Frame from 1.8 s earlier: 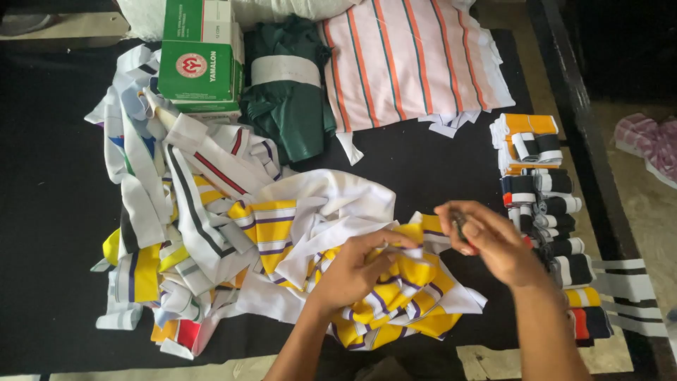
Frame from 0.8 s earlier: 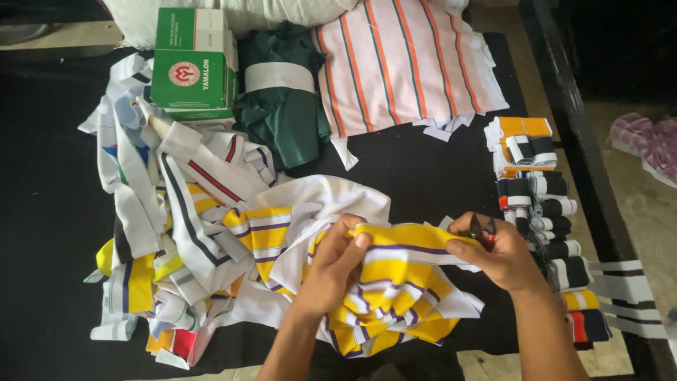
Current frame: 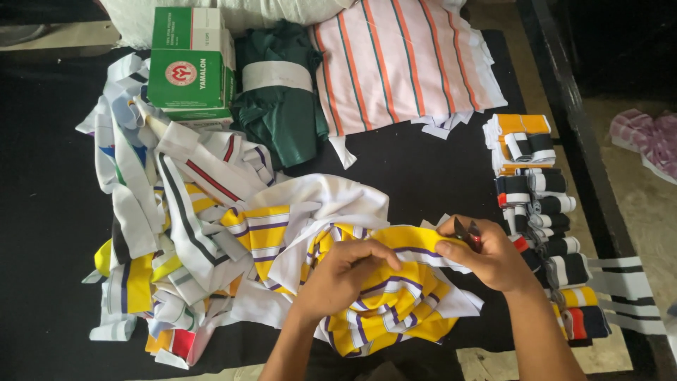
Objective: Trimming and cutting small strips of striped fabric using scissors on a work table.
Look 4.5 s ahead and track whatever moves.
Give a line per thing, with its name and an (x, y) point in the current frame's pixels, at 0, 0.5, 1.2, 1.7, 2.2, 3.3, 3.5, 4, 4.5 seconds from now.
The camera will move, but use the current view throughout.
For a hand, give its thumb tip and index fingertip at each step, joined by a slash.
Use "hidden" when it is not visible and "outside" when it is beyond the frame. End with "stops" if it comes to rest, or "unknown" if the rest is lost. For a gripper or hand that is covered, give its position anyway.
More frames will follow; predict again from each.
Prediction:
small black and red thread snips: (469, 235) (457, 232) (464, 234) (437, 250) (434, 251) (430, 250) stops
left hand: (380, 254)/(400, 267) (397, 262)/(413, 258) (402, 255)/(407, 240) (400, 249)/(403, 235) (405, 255)/(410, 237) stops
right hand: (437, 248)/(442, 255) (431, 237)/(428, 240) (442, 242)/(429, 216) (434, 259)/(417, 242) (430, 259)/(414, 242) (427, 258)/(413, 240) (426, 258)/(412, 240) (422, 258)/(407, 241) (427, 259)/(413, 241)

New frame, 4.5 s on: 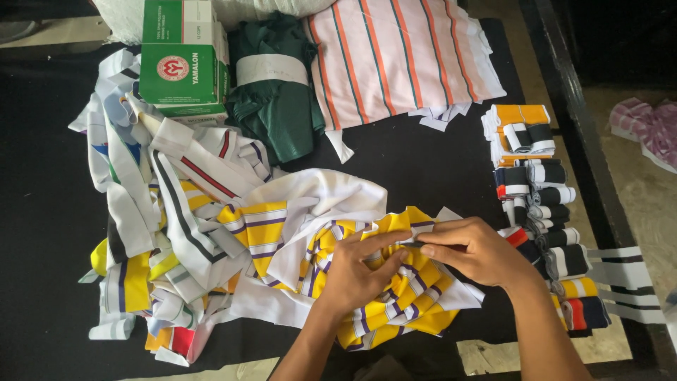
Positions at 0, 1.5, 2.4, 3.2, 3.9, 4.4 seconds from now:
right hand: (425, 253)/(411, 235) (421, 254)/(407, 238) (419, 255)/(404, 241) (417, 251)/(402, 249) (417, 251)/(401, 249) (425, 250)/(407, 248)

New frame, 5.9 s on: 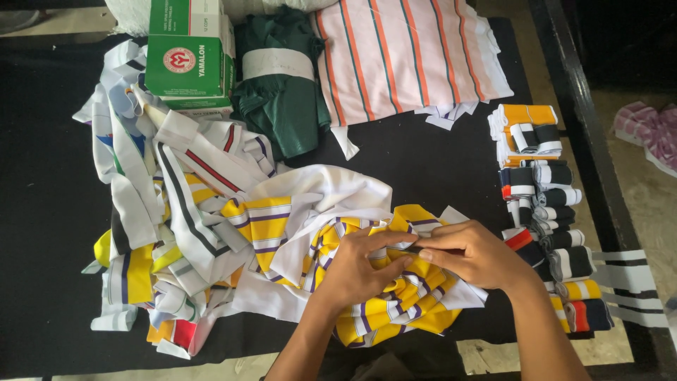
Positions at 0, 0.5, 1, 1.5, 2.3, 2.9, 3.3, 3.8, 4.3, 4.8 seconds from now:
left hand: (410, 259)/(418, 233) (409, 259)/(417, 233) (411, 257)/(417, 232) (412, 259)/(418, 232) (411, 259)/(417, 227) (411, 259)/(418, 226) (411, 259)/(417, 225) (410, 260)/(417, 226) (409, 254)/(421, 223) (396, 248)/(410, 235)

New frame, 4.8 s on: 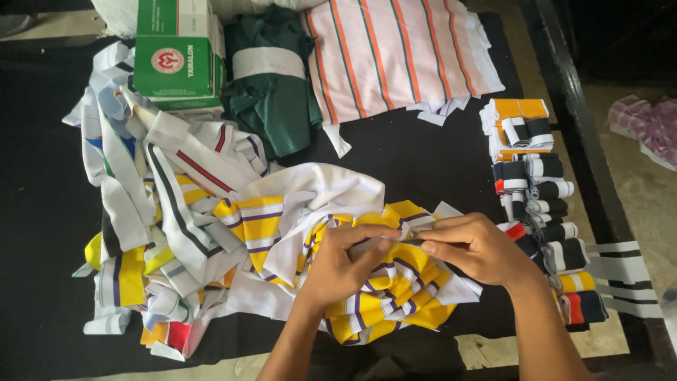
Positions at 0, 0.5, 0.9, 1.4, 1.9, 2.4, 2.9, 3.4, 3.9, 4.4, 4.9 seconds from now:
left hand: (389, 246)/(402, 232) (399, 253)/(401, 230) (399, 251)/(404, 227) (401, 253)/(404, 230) (403, 250)/(407, 230) (403, 253)/(408, 231) (406, 254)/(409, 232) (406, 256)/(411, 232) (407, 257)/(411, 231) (407, 256)/(410, 230) (400, 257)/(406, 242)
right hand: (424, 243)/(404, 238) (419, 242)/(402, 241) (415, 242)/(398, 240) (417, 242)/(400, 240) (420, 250)/(407, 236) (417, 251)/(402, 236) (414, 253)/(400, 241) (413, 254)/(399, 241) (414, 253)/(401, 243) (417, 252)/(405, 242) (426, 257)/(411, 241)

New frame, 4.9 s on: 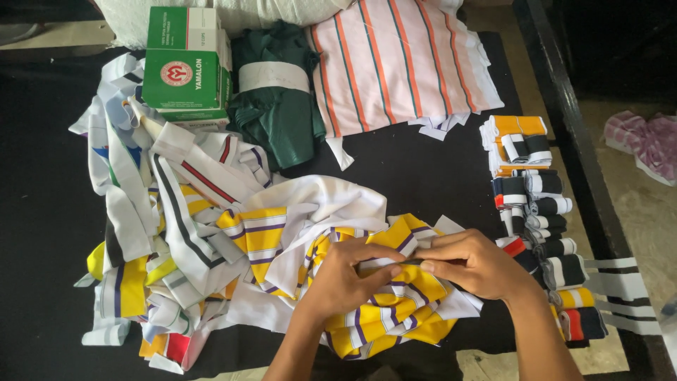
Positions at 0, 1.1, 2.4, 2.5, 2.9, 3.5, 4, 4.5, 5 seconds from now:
small black and red thread snips: (429, 260) (426, 265) (422, 266) (420, 267) (421, 264) (419, 266) stops
left hand: (402, 269)/(407, 255) (404, 272)/(409, 254) (405, 272)/(412, 249) (407, 274)/(415, 250) (406, 273)/(413, 247) (407, 278)/(415, 248) (406, 278)/(415, 248) (406, 276)/(413, 243) (403, 275)/(411, 240)
right hand: (427, 269)/(412, 253) (415, 272)/(401, 259) (414, 272)/(400, 265) (411, 274)/(401, 268) (413, 270)/(407, 273) (411, 275)/(409, 280) (409, 274)/(409, 281) (411, 272)/(403, 272) (406, 274)/(407, 279)

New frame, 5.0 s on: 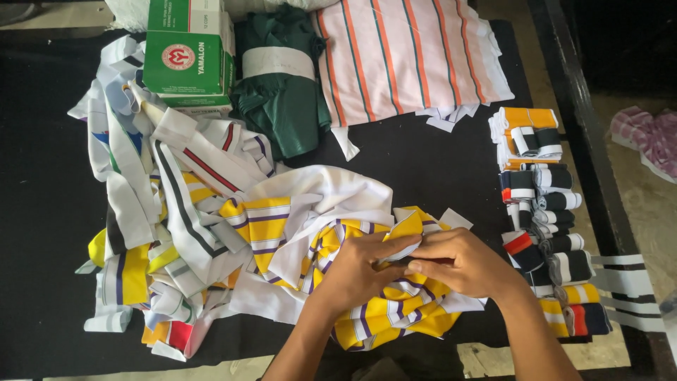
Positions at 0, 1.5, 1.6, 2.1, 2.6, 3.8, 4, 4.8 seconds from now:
small black and red thread snips: (420, 260) (429, 257) (430, 257) (433, 253) (433, 251) (427, 250) stops
left hand: (408, 268)/(417, 234) (394, 261)/(411, 236) (396, 253)/(406, 244) (393, 247)/(410, 240) (403, 257)/(412, 242) (405, 257)/(413, 233) (406, 257)/(413, 233) (408, 253)/(415, 230)
right hand: (411, 267)/(412, 273) (421, 258)/(404, 255) (424, 265)/(406, 250) (428, 261)/(409, 248) (425, 251)/(408, 250) (420, 249)/(403, 248) stops

